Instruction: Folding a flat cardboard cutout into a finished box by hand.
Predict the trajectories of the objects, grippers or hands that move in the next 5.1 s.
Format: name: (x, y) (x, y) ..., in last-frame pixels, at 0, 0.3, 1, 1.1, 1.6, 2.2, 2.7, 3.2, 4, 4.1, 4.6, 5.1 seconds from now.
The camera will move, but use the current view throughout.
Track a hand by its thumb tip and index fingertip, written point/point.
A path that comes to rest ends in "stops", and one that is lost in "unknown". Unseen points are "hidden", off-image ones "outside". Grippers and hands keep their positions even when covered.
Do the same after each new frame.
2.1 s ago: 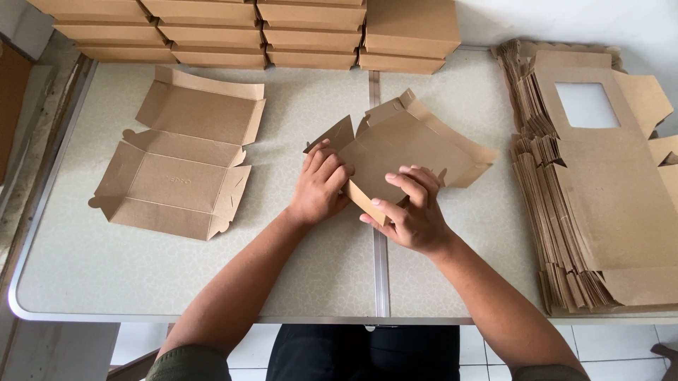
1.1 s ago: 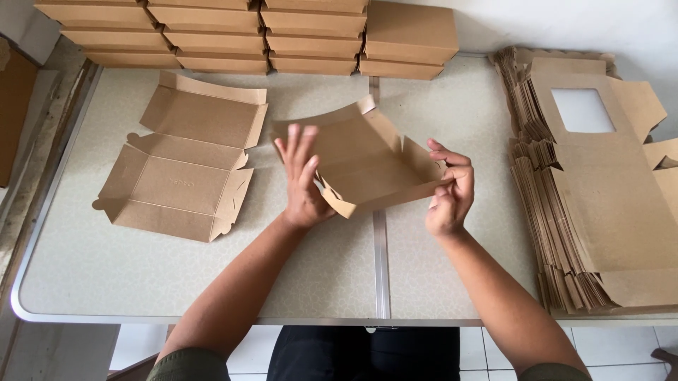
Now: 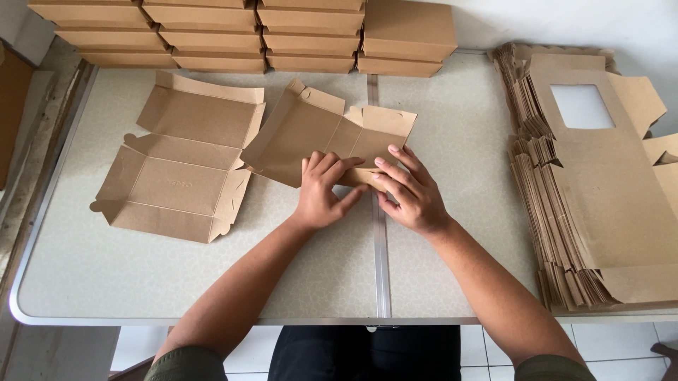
brown cardboard clamshell box cutout: (326, 138) (324, 140) (324, 140) (323, 139) (320, 141) (322, 143) (322, 145) (319, 145) (319, 141) (321, 141) (316, 147) (318, 150)
left hand: (368, 189)/(363, 162) (357, 176)/(358, 177) (356, 175)/(356, 180) (356, 175)/(358, 179) (357, 175)/(359, 178) (355, 174)/(355, 181) (364, 182)/(364, 187) (362, 184)/(361, 186) (361, 180)/(360, 178) (363, 179)/(361, 177) (360, 174)/(361, 173) (366, 177)/(369, 176)
right hand: (377, 186)/(372, 175) (372, 184)/(370, 174) (373, 187)/(372, 178) (373, 186)/(373, 177) (373, 186)/(373, 178) (372, 186)/(373, 180) (365, 191)/(364, 178) (375, 189)/(379, 167) (370, 182)/(381, 156) (370, 185)/(381, 161) (379, 182)/(381, 165) (391, 182)/(382, 166)

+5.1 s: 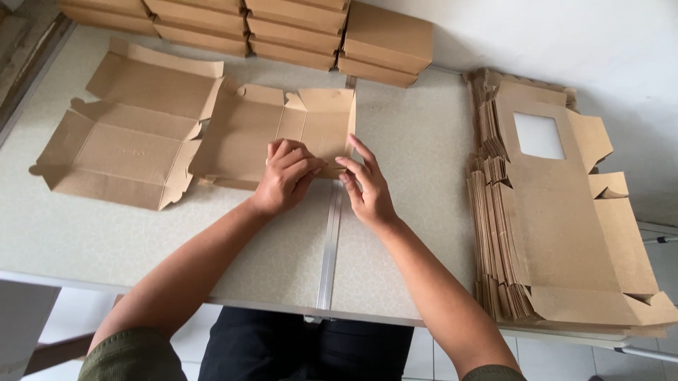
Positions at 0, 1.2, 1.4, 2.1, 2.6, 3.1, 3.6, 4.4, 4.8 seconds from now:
brown cardboard clamshell box cutout: (275, 131) (319, 146) (325, 157) (337, 131) (342, 160) (332, 166) (324, 138) (335, 144) (332, 143)
left hand: (319, 165)/(322, 165) (265, 179)/(265, 159) (271, 188)/(274, 167) (277, 158)/(266, 118) (319, 210)/(303, 168) (320, 208)/(311, 183) (320, 187)/(319, 167) (321, 184)/(321, 156) (321, 185)/(321, 156)
right hand: (343, 174)/(336, 157) (359, 172)/(379, 134) (364, 169)/(405, 128) (383, 160)/(383, 158) (354, 204)/(368, 190) (346, 215)/(360, 197) (336, 196)/(342, 171) (336, 184)/(345, 156) (336, 188)/(341, 161)

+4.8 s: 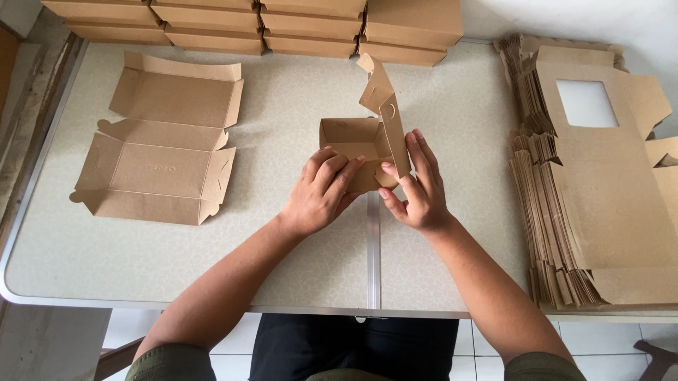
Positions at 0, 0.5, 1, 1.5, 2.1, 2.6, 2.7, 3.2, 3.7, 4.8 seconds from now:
brown cardboard clamshell box cutout: (371, 143) (360, 145) (354, 143) (352, 145) (351, 139) (354, 138) (357, 134) (367, 126) (372, 127) (347, 119)
left hand: (361, 187)/(361, 159) (364, 192)/(363, 166) (360, 188)/(358, 162) (365, 189)/(364, 164) (368, 187)/(371, 171) (369, 186)/(372, 170) (369, 186)/(372, 168) (369, 183)/(379, 168) (358, 180)/(364, 167) (341, 174)/(320, 140)
right hand: (381, 192)/(384, 162) (383, 200)/(375, 175) (385, 195)/(377, 169) (382, 190)/(381, 169) (375, 184)/(391, 153) (375, 180)/(388, 159) (376, 180)/(391, 159) (377, 176)/(395, 158) (397, 173)/(410, 161) (436, 152)/(451, 117)

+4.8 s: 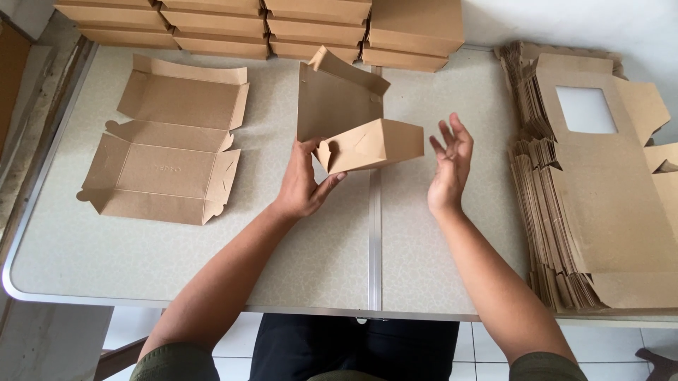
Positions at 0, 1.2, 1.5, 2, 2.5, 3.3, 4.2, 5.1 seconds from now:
brown cardboard clamshell box cutout: (352, 122) (385, 177) (392, 190) (394, 196) (394, 191) (394, 187) (388, 181) (373, 168)
left hand: (344, 176)/(325, 143) (358, 225)/(355, 183) (352, 234)/(369, 191) (358, 232)/(361, 189) (368, 237)/(367, 197) (364, 237)/(370, 206) (364, 209)/(358, 190) (350, 197)/(341, 175)
right hand: (439, 156)/(454, 121) (389, 226)/(416, 205) (390, 242)/(415, 216) (390, 249)/(414, 216) (380, 241)/(396, 204) (376, 233)/(390, 206) (364, 231)/(374, 210) (384, 217)/(391, 194)

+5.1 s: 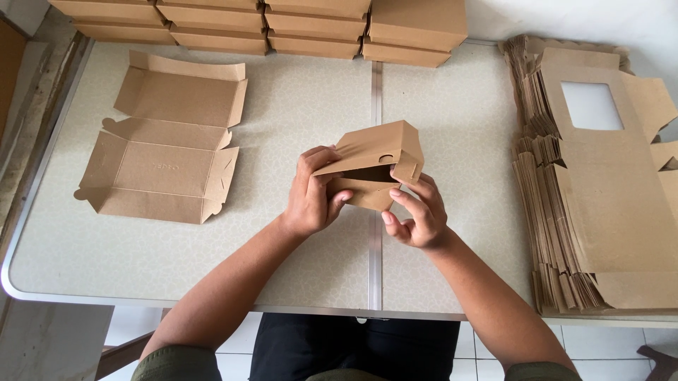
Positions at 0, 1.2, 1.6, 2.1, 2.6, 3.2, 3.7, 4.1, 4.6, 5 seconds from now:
brown cardboard clamshell box cutout: (373, 167) (355, 146) (356, 142) (358, 138) (356, 137) (346, 131) (327, 138) (321, 136) (378, 143) (389, 131)
left hand: (349, 197)/(340, 175) (299, 164)/(305, 146) (305, 160)/(308, 131) (315, 162)/(316, 123) (311, 164)/(313, 129) (295, 133)/(279, 103) (277, 116)/(278, 106) (263, 124)/(267, 119) (341, 169)/(340, 176) (358, 178)/(363, 185)
right hand: (384, 217)/(391, 193) (399, 178)/(416, 140) (419, 153)/(446, 120) (420, 154)/(437, 121) (411, 162)/(427, 124) (409, 174)/(419, 129) (407, 175)/(413, 134) (389, 178)/(390, 150) (400, 193)/(390, 173) (394, 175)/(399, 181)

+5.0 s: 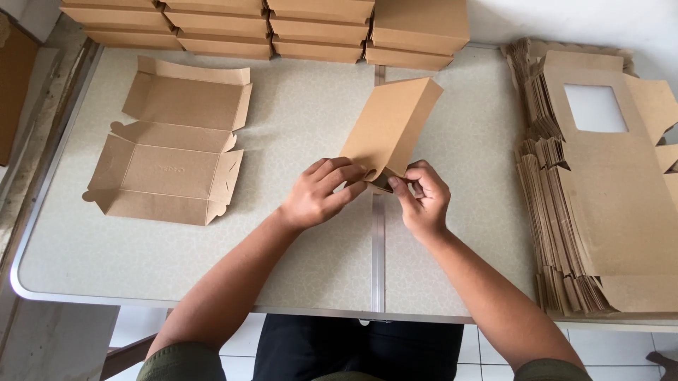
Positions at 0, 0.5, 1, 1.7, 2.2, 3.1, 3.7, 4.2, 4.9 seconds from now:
brown cardboard clamshell box cutout: (390, 133) (390, 135) (400, 145) (401, 142) (395, 138) (404, 148) (411, 149) (417, 152) (426, 162)
left hand: (359, 180)/(364, 186) (367, 179)/(370, 178) (370, 184)/(369, 185) (376, 195)/(372, 189) (369, 191)/(372, 189) (370, 188)/(372, 188) (381, 198)/(377, 187) (371, 193)/(377, 189) (370, 195)/(378, 194)
right hand: (395, 177)/(401, 183) (383, 180)/(387, 184) (374, 186)/(377, 189) (380, 184)/(385, 190) (384, 184)/(386, 188) (381, 189)/(386, 193) (387, 188)/(390, 189) (391, 198)/(392, 185) (391, 188)/(389, 185)

